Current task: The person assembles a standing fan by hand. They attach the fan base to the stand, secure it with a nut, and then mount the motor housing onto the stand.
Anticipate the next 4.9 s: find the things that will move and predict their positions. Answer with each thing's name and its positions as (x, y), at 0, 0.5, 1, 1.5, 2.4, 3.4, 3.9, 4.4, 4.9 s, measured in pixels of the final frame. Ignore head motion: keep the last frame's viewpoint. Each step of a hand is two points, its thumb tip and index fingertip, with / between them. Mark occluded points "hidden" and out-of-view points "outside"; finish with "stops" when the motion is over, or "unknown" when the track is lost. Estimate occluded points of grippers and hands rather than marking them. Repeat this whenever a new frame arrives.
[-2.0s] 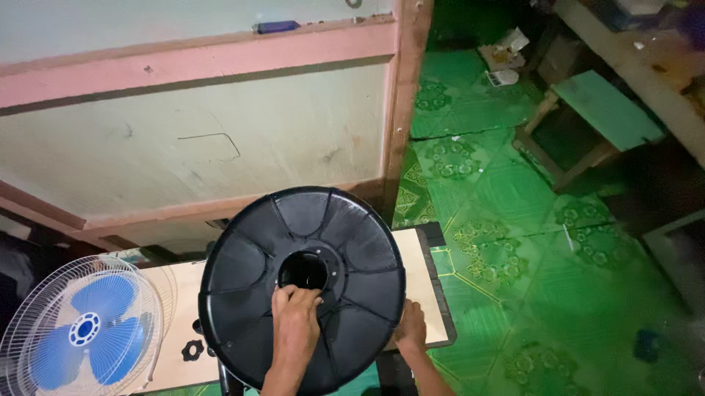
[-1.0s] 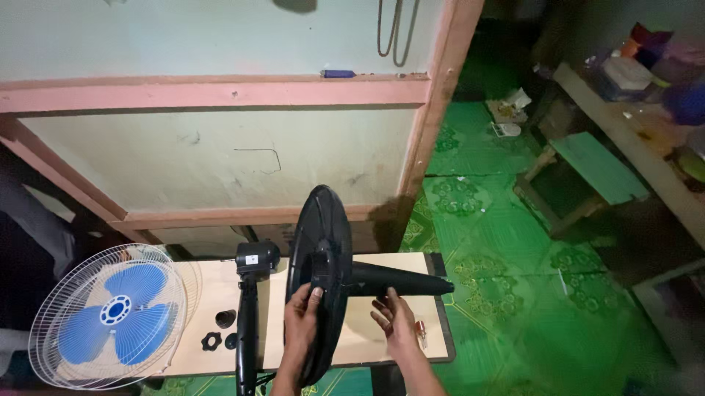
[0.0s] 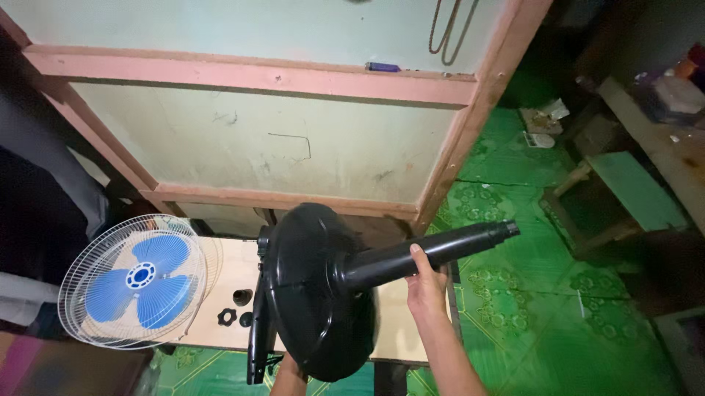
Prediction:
black round fan base with stand pole: (342, 279) (357, 289) (353, 290) (343, 288) (329, 284) (327, 283) (319, 287) (317, 291) (319, 295)
left hand: (317, 290)/(326, 284) (278, 314)/(281, 306) (305, 280)/(302, 268) (343, 275)/(329, 246) (343, 265)/(332, 245) (338, 261)/(330, 244) stops
right hand: (415, 251)/(428, 242) (386, 257)/(407, 244) (355, 266)/(375, 252) (341, 276)/(353, 258) (334, 269)/(335, 264) (340, 270)/(350, 249) (339, 259)/(344, 240) (332, 256)/(334, 249) (336, 256)/(337, 254)

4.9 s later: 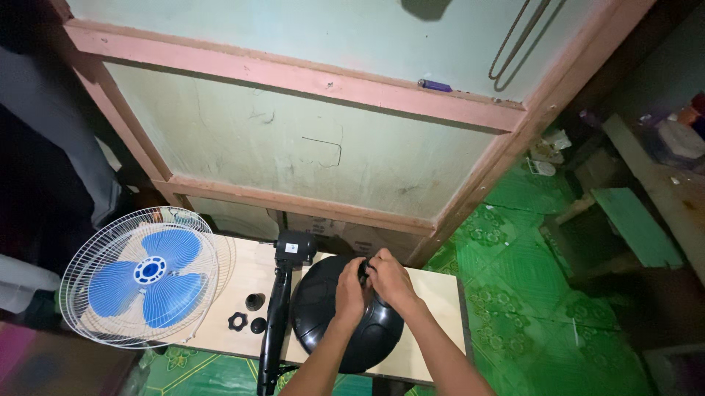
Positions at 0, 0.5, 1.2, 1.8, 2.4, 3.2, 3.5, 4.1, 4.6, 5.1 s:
left hand: (368, 280)/(362, 258) (367, 273)/(365, 256) (364, 272)/(364, 258) (367, 275)/(365, 259) (376, 276)/(365, 256) (376, 274)/(365, 255) (375, 273)/(366, 254) (370, 277)/(361, 257) (360, 291)/(354, 271) (341, 310)/(329, 293)
right hand: (370, 270)/(370, 268) (368, 270)/(369, 269) (368, 270)/(371, 267) (367, 264)/(376, 261) (370, 248)/(381, 244) (375, 249)/(384, 233) (381, 258)/(396, 233) (381, 270)/(398, 247) (367, 282)/(380, 263) (350, 290)/(355, 275)

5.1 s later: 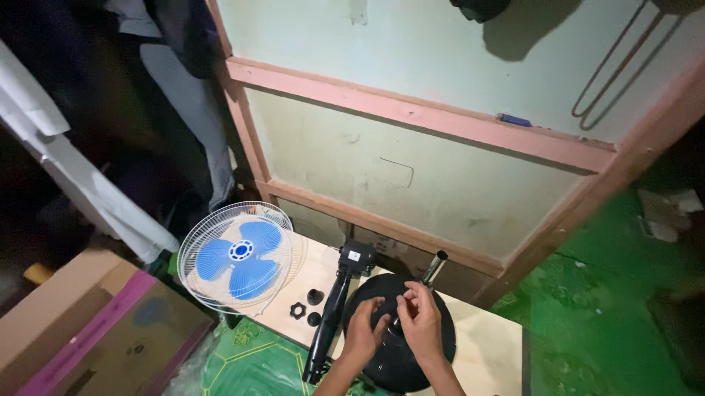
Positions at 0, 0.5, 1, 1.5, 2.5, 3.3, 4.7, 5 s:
left hand: (388, 316)/(380, 299) (367, 332)/(359, 313) (346, 352)/(339, 332) (307, 353)/(297, 329) (295, 342)/(290, 327) (306, 329)/(294, 311) (304, 334)/(296, 313) (303, 334)/(295, 314)
right hand: (399, 298)/(406, 285) (386, 298)/(391, 285) (367, 300)/(371, 287) (343, 299)/(347, 287) (336, 305)/(341, 293) (322, 296)/(324, 282) (315, 304)/(313, 295) (313, 302)/(313, 290)

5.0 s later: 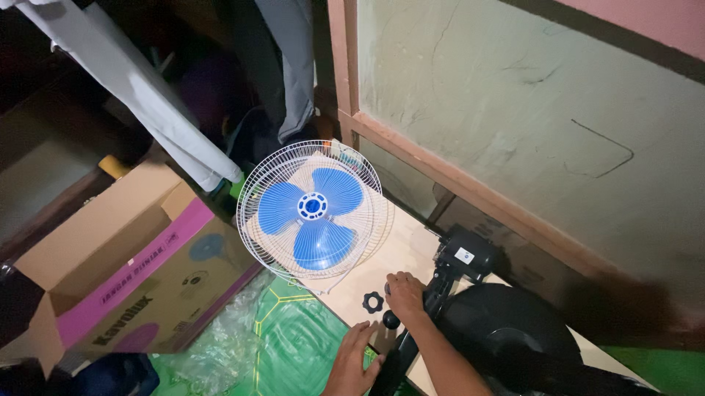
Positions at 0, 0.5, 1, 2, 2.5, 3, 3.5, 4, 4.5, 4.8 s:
black round fan base with stand pole: (515, 354) (515, 354) (515, 354) (515, 354) (515, 354) (515, 354) (515, 354) (511, 380) (505, 376) (503, 372)
black conical locking collar: (390, 289) (395, 288) (405, 311) (489, 378) outside outside outside outside outside outside
left hand: (380, 358)/(372, 325) (387, 363)/(380, 329) (394, 369)/(385, 333) outside/(443, 365) outside/(504, 386) outside outside outside outside outside
right hand: (388, 295)/(390, 281) (389, 297)/(393, 276) (396, 321)/(405, 292) (465, 392)/(498, 357) outside/(590, 385) outside outside outside outside outside

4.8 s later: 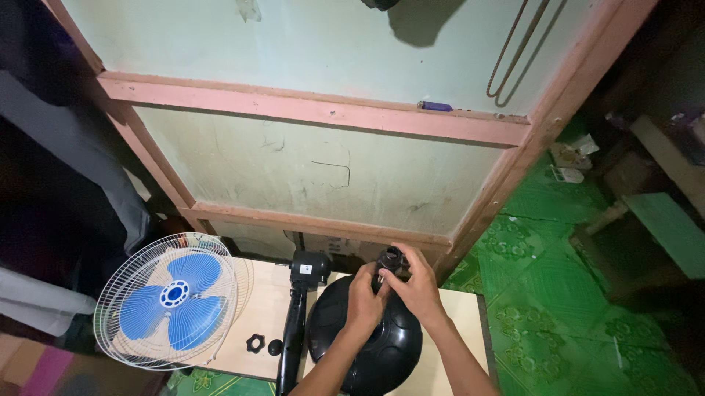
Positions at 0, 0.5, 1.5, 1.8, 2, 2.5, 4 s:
black conical locking collar: (390, 261) (387, 268) (381, 274) stops
right hand: (383, 271)/(394, 244) (378, 279)/(388, 251) (376, 285)/(382, 258) stops

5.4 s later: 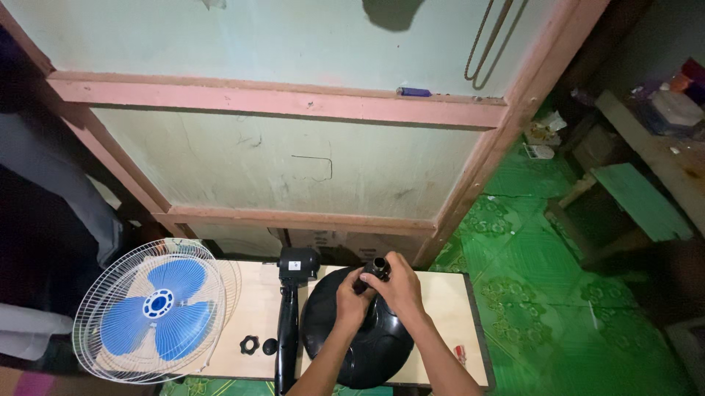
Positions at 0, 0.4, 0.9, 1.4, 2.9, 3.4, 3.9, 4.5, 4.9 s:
left hand: (375, 288)/(370, 270) (370, 276)/(368, 253) (382, 277)/(378, 263) stops
right hand: (363, 276)/(385, 268) (372, 277)/(379, 260) (376, 286)/(376, 261) (372, 284)/(378, 269) (365, 287)/(380, 272) (366, 293)/(370, 267) (365, 294)/(380, 268) (369, 288)/(377, 266) (372, 283)/(383, 269)

